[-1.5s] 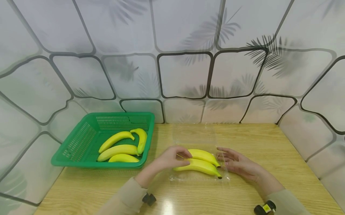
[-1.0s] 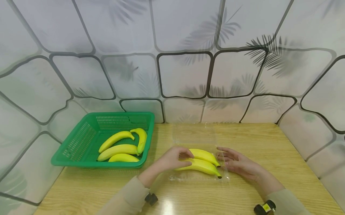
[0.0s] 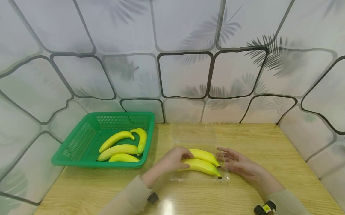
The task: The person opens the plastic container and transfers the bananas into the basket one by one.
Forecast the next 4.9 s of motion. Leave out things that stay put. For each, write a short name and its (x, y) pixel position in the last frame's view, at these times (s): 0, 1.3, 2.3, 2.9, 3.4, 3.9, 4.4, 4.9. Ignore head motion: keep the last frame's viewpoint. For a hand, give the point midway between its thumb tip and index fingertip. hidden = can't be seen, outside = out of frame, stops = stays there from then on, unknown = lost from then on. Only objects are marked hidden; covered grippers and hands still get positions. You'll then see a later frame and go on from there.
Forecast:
yellow banana: (198, 165) (199, 165) (199, 164) (194, 165) (190, 164) (185, 159) (177, 155) (168, 147)
left hand: (191, 163) (188, 164) (189, 157) (187, 153) (186, 151) (182, 144) (176, 139) (166, 132)

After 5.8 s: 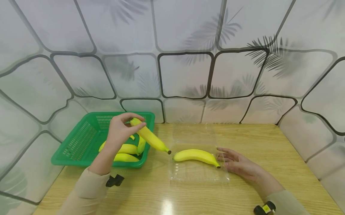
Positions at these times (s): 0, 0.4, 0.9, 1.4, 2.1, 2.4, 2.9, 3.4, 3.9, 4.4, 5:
yellow banana: (149, 137) (142, 133) (132, 134) (123, 132) (118, 136) (118, 138) (121, 141) (122, 144) stops
left hand: (145, 122) (135, 120) (123, 118) (114, 119) (109, 123) (109, 125) (112, 130) (111, 132) (111, 131) (116, 128) (128, 128)

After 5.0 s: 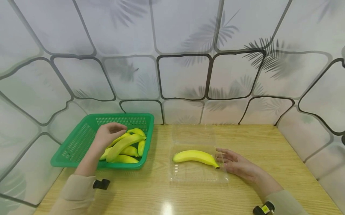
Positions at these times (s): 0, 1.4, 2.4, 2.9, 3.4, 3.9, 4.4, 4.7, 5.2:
left hand: (127, 129) (149, 134) (162, 139) (169, 142) (175, 145) (182, 149) (188, 153) stops

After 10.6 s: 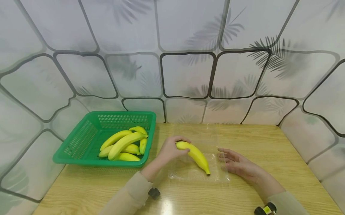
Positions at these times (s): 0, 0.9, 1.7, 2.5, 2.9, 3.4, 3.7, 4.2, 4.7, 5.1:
yellow banana: (196, 154) (192, 149) (181, 140) (165, 133) (156, 128) (147, 127) (140, 127) (129, 129) (121, 130) (116, 132)
left hand: (190, 146) (186, 140) (174, 132) (158, 125) (148, 122) (137, 120) (131, 120) (120, 122) (112, 124) (108, 125)

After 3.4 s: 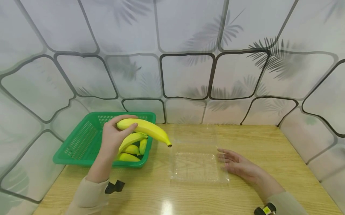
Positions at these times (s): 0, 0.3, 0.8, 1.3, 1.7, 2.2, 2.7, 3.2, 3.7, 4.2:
yellow banana: (147, 127) (140, 127) (129, 129) (121, 130) (116, 132) (113, 134) (114, 139) (115, 140) (120, 145) (120, 145)
left hand: (137, 120) (131, 120) (120, 123) (112, 124) (108, 126) (105, 128) (105, 133) (106, 135) stops

